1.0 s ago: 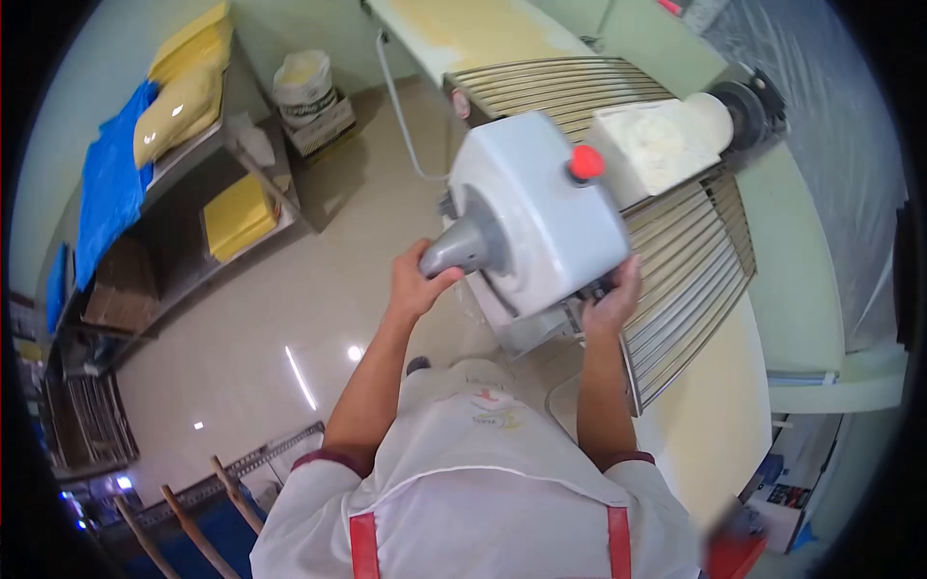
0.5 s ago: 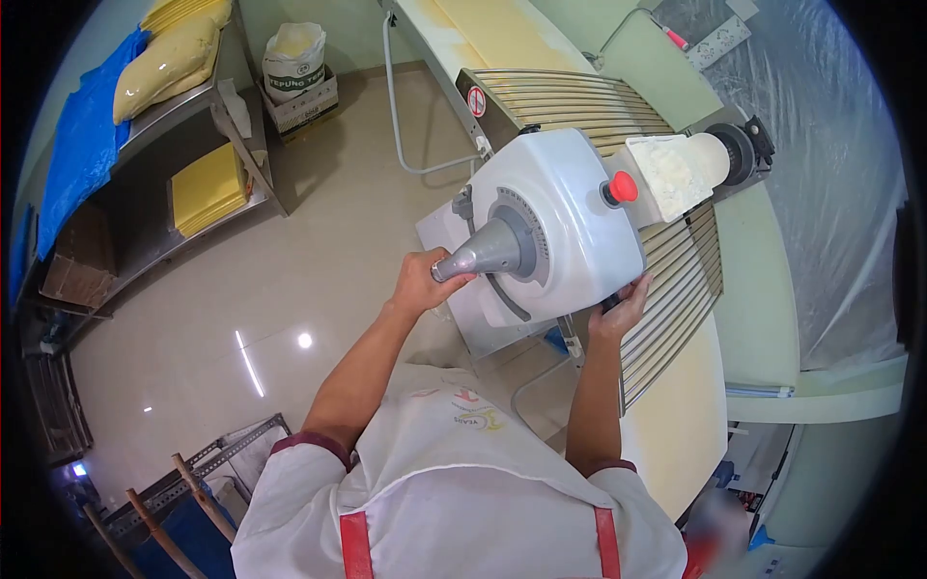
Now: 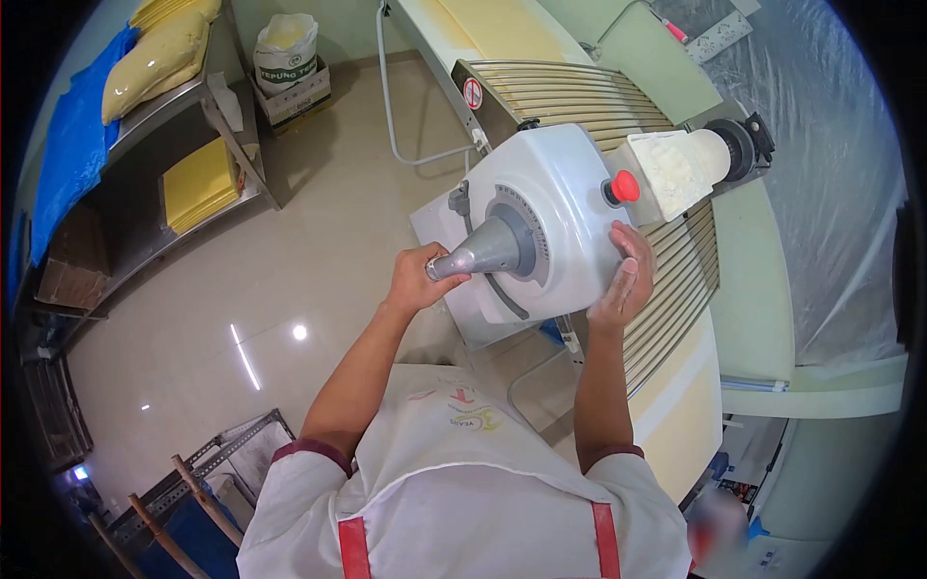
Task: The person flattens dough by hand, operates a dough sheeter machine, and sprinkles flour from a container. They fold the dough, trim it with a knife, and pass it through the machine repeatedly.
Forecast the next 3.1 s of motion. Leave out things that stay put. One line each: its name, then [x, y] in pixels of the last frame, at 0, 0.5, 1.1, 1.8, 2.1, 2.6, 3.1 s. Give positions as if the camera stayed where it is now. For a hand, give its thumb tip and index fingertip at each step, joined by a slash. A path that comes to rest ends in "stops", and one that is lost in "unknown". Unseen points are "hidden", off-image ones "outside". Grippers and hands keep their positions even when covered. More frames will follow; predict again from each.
yellow dough sheet: [524, 58] [524, 58] [524, 58] [626, 371] [629, 400] [696, 428] [695, 390]
left hand: [467, 281]/[446, 265] [480, 281]/[454, 251] [690, 354]/[699, 341] [696, 407]/[693, 396] [698, 433]/[693, 424] [770, 401]/[758, 406] [745, 281]/[744, 278]
right hand: [634, 259]/[627, 230] [673, 321]/[676, 305] [682, 444]/[684, 440] [661, 435]/[657, 441] [660, 465]/[658, 466] [717, 482]/[720, 481] [682, 402]/[687, 391]

